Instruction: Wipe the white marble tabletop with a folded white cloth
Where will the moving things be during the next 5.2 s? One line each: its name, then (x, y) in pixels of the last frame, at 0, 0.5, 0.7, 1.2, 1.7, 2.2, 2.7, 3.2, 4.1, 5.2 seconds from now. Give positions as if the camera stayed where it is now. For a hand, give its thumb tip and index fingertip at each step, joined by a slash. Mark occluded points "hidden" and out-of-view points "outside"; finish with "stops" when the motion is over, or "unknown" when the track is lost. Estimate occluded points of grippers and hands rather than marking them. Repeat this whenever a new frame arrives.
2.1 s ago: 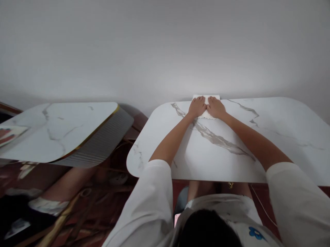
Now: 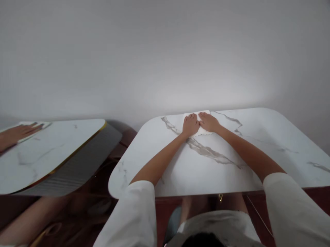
folded white cloth: (199, 122) (206, 117) (210, 121) (210, 144) (225, 169) (222, 141) (212, 119) (219, 116) (233, 157) (230, 122)
left hand: (197, 120)/(197, 115) (205, 115)/(206, 110) (209, 118)/(210, 112) (208, 143)/(208, 133) (224, 166)/(221, 150) (223, 139)/(222, 130) (213, 118)/(213, 113) (220, 114)/(220, 110) (234, 155)/(233, 142) (232, 119)/(231, 114)
right hand: (201, 121)/(199, 114) (208, 116)/(208, 109) (213, 119)/(212, 112) (212, 143)/(212, 132) (228, 165)/(223, 149) (226, 139)/(222, 128) (216, 118)/(214, 112) (223, 115)/(222, 108) (238, 155)/(233, 140) (234, 118)/(230, 113)

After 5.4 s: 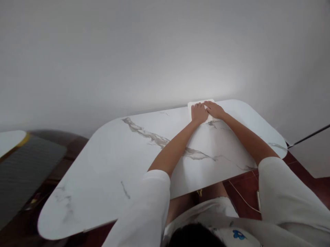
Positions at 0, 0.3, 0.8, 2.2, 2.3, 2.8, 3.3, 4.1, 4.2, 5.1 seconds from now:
folded white cloth: (203, 110) (211, 108) (219, 123) (236, 127) (231, 123) (217, 112) (221, 106) (244, 138) (252, 142) (246, 114)
left hand: (205, 109)/(205, 105) (212, 106)/(212, 102) (221, 121)/(220, 114) (239, 124)/(236, 118) (235, 121)/(233, 115) (220, 109)/(219, 104) (224, 105)/(222, 101) (250, 135)/(246, 125) (256, 140)/(251, 129) (250, 110)/(246, 106)
right hand: (207, 108)/(203, 103) (214, 106)/(211, 102) (222, 119)/(218, 113) (239, 123)/(233, 116) (235, 120)/(230, 113) (221, 109)/(217, 103) (224, 104)/(221, 99) (249, 132)/(244, 123) (255, 137)/(249, 127) (250, 110)/(245, 105)

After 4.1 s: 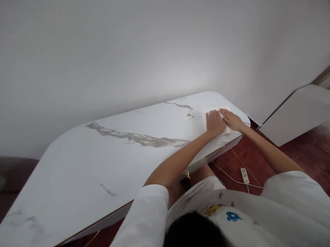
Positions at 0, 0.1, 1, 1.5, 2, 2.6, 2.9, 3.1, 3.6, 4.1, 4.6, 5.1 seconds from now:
folded white cloth: (219, 122) (225, 124) (219, 103) (206, 98) (178, 102) (110, 121) (73, 138) (56, 156) (37, 216) (79, 174) (80, 143) (106, 124)
left hand: (222, 118)/(218, 111) (227, 121)/(223, 113) (221, 98)/(218, 95) (207, 93)/(205, 91) (178, 100)/(177, 96) (103, 121)/(108, 113) (65, 138)/(68, 128) (48, 156)/(50, 144) (25, 221)/(26, 200) (72, 175)/(72, 160) (74, 142)/(75, 132) (100, 125)/(102, 116)
right hand: (222, 116)/(217, 110) (227, 119)/(222, 112) (221, 99)/(217, 95) (208, 93)/(205, 90) (181, 98)/(177, 95) (108, 117)/(109, 115) (69, 133)/(72, 126) (51, 151)/(54, 140) (33, 211)/(30, 192) (77, 169)/(72, 157) (78, 137)/(75, 129) (105, 121)/(104, 114)

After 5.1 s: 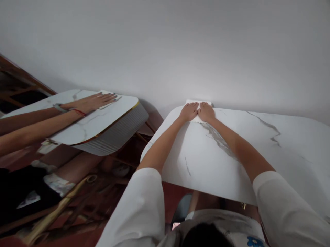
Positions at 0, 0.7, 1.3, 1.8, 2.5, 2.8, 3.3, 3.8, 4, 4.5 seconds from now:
folded white cloth: (199, 111) (180, 141) (198, 154) (199, 126) (209, 111) (213, 117) (201, 146) (218, 160) (221, 145) (215, 119)
left hand: (197, 111)/(199, 104) (179, 140)/(183, 129) (197, 153)/(199, 139) (199, 124)/(200, 116) (207, 110)/(209, 104) (211, 117)/(214, 109) (199, 145)/(202, 133) (218, 161)/(217, 145) (221, 145)/(221, 133) (215, 118)/(216, 112)
right hand: (200, 109)/(200, 104) (182, 138)/(186, 127) (201, 151)/(199, 137) (201, 122)/(201, 115) (211, 108)/(211, 104) (215, 116)/(217, 109) (203, 144)/(206, 132) (222, 158)/(220, 143) (225, 143)/(222, 131) (219, 117)/(217, 111)

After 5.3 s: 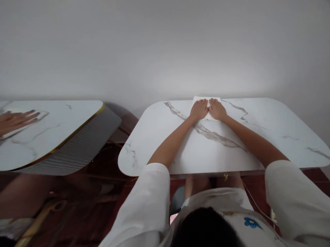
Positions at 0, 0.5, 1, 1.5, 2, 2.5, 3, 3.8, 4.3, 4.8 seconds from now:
folded white cloth: (207, 108) (204, 136) (223, 149) (212, 115) (209, 104) (221, 108) (222, 133) (237, 129) (224, 111) (229, 104)
left hand: (206, 108)/(207, 101) (203, 135)/(203, 125) (225, 147)/(222, 134) (211, 113)/(211, 107) (209, 101)/(209, 98) (221, 106)/(221, 100) (222, 131)/(221, 121) (239, 127)/(237, 119) (226, 108)/(227, 105) (231, 102)/(229, 97)
right hand: (210, 106)/(209, 100) (206, 134)/(205, 123) (227, 145)/(224, 132) (214, 113)/(212, 106) (212, 101)/(209, 98) (224, 106)/(221, 100) (225, 130)/(222, 120) (241, 126)/(236, 117) (229, 108)/(226, 102) (232, 102)/(229, 97)

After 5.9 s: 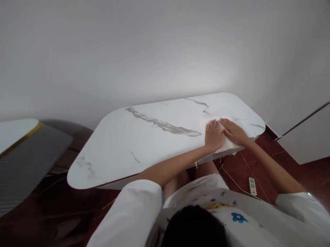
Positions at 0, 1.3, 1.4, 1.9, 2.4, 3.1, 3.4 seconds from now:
folded white cloth: (220, 134) (203, 101) (206, 101) (218, 109) (229, 128) (228, 113) (217, 105)
left hand: (220, 131)/(219, 122) (205, 98)/(203, 94) (208, 97)/(206, 94) (221, 106)/(219, 101) (232, 123)/(229, 116) (231, 109)/(229, 104) (219, 100)/(217, 97)
right hand: (223, 130)/(217, 121) (206, 98)/(202, 94) (209, 98)/(205, 94) (221, 106)/(218, 101) (232, 123)/(228, 114) (230, 108)/(226, 103) (220, 100)/(216, 97)

